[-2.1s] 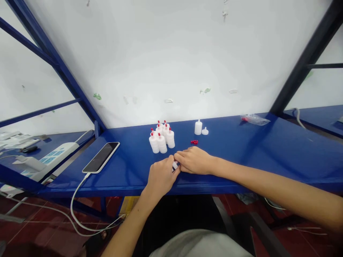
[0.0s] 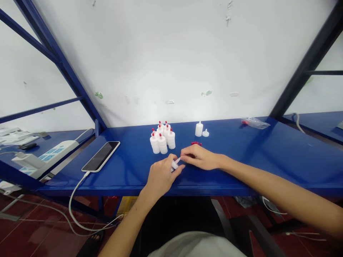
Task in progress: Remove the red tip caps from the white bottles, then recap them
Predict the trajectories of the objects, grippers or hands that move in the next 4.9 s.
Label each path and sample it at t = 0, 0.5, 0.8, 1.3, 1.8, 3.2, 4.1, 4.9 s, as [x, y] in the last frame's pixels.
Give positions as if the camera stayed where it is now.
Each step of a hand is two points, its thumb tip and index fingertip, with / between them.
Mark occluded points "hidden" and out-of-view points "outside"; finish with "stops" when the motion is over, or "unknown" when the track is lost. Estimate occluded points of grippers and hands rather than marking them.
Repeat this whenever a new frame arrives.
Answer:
white nozzle cap: [175, 164] [175, 164] [207, 124] [206, 131] [205, 132] hidden hidden hidden
white nozzle cap: hidden hidden hidden [173, 168] [175, 169] [176, 163] [183, 150] [205, 130]
red tip cap: hidden hidden [176, 159] [181, 164] hidden hidden hidden hidden
left hand: [182, 166]/[177, 162] [182, 165]/[178, 158] [176, 161]/[176, 167] [183, 166]/[178, 174] [177, 167]/[175, 172] [181, 165]/[179, 162] [183, 165]/[179, 153] [179, 164]/[178, 169]
right hand: [180, 159]/[187, 164] [181, 160]/[184, 163] [211, 120]/[211, 126] [208, 123]/[209, 128] [177, 165]/[182, 170] [196, 143]/[201, 145] [188, 145]/[191, 150] [204, 123]/[207, 129]

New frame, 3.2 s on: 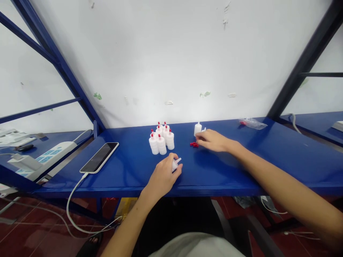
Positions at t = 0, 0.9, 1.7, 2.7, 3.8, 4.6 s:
white nozzle cap: [175, 164] [183, 150] [205, 131] [205, 130] [205, 130] hidden
white nozzle cap: hidden [173, 168] [175, 165] [177, 167] [178, 162] [205, 128]
left hand: [180, 165]/[179, 163] [183, 166]/[178, 154] [178, 164]/[177, 170] [179, 167]/[179, 170] [179, 166]/[182, 160] [186, 169]/[182, 170]
right hand: [196, 143]/[200, 145] [187, 145]/[190, 151] [203, 124]/[206, 129] [199, 137]/[203, 142] [183, 158]/[189, 160] [207, 124]/[209, 128]

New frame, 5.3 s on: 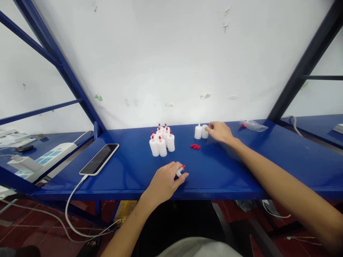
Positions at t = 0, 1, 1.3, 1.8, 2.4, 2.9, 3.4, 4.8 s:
white nozzle cap: [179, 172] [179, 172] [178, 170] [177, 171] [179, 171] [179, 172] [178, 171] [206, 128]
red tip cap: [184, 166] [184, 167] [183, 165] [192, 154] [199, 144] [200, 146] hidden hidden
red tip cap: [160, 138] [160, 138] [160, 138] [160, 138] [160, 138] [160, 138] [160, 138] [161, 150]
left hand: [187, 173]/[184, 172] [187, 174]/[183, 173] [186, 172]/[182, 173] [184, 171]/[182, 173] [186, 173]/[184, 171] [186, 173]/[184, 173] [185, 173]/[183, 165] [164, 151]/[163, 155]
right hand: [207, 128]/[210, 132] [207, 129]/[208, 130] [191, 143]/[196, 142] [179, 167]/[186, 170] [199, 145]/[199, 145] [201, 146]/[199, 147] [181, 166]/[187, 169] [203, 119]/[209, 127]

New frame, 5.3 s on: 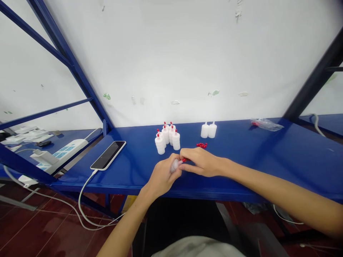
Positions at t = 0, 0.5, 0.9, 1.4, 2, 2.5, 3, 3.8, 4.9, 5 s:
white nozzle cap: [176, 164] [174, 162] [174, 163] [178, 166] [180, 168] [180, 168] [182, 162] [218, 134] stops
red tip cap: [184, 161] [201, 149] [211, 143] [208, 143] hidden hidden hidden hidden hidden hidden
left hand: [183, 165]/[183, 163] [177, 163]/[178, 159] [180, 162]/[175, 171] [185, 167]/[176, 174] [187, 170]/[178, 174] [187, 170]/[179, 173] [188, 170]/[182, 166] [183, 168]/[179, 168] [183, 167]/[183, 164] [183, 167]/[183, 164]
right hand: [180, 168]/[185, 165] [196, 140]/[206, 147] [213, 145]/[212, 146] [212, 145]/[206, 145] [204, 145]/[199, 146] [200, 142]/[198, 144] [185, 162]/[194, 166] [216, 128]/[220, 135] [204, 147]/[209, 150] [203, 148]/[208, 151]

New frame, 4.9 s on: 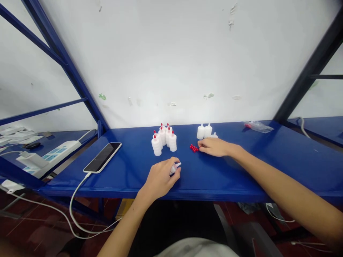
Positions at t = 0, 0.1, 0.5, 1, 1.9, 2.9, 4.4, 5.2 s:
white nozzle cap: [175, 168] [175, 167] [174, 167] [214, 126] [215, 135] [215, 135] hidden hidden
white nozzle cap: hidden hidden hidden hidden [174, 166] [174, 166] [215, 131] [215, 132]
left hand: [179, 168]/[180, 165] [179, 168]/[180, 165] [180, 168]/[180, 161] [173, 163]/[172, 170] [177, 168]/[178, 170] [177, 167]/[177, 166] [177, 165]/[178, 166] [183, 170]/[182, 171]
right hand: [200, 148]/[205, 151] [199, 150]/[204, 152] [190, 152]/[193, 153] [213, 125]/[213, 129] [179, 167]/[183, 166] [202, 148]/[207, 151] [214, 124]/[219, 134] [181, 166]/[186, 167]

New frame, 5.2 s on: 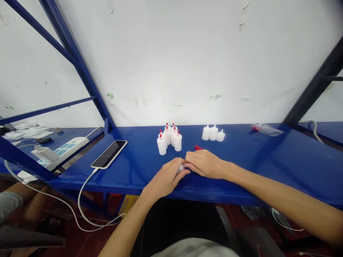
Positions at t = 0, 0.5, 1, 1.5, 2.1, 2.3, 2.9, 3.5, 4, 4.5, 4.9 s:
white nozzle cap: [181, 168] [181, 167] [181, 168] [181, 169] [182, 169] [181, 168] [181, 167] [225, 125] [223, 128] [222, 132] [222, 132]
right hand: [186, 165]/[191, 167] [202, 140]/[209, 147] [201, 143]/[206, 150] [207, 145]/[205, 148] [206, 146]/[205, 147] [206, 147]/[203, 149] [185, 167]/[189, 167] [226, 119]/[229, 130] [208, 131]/[210, 135] [189, 160]/[197, 168] [207, 142]/[209, 145]

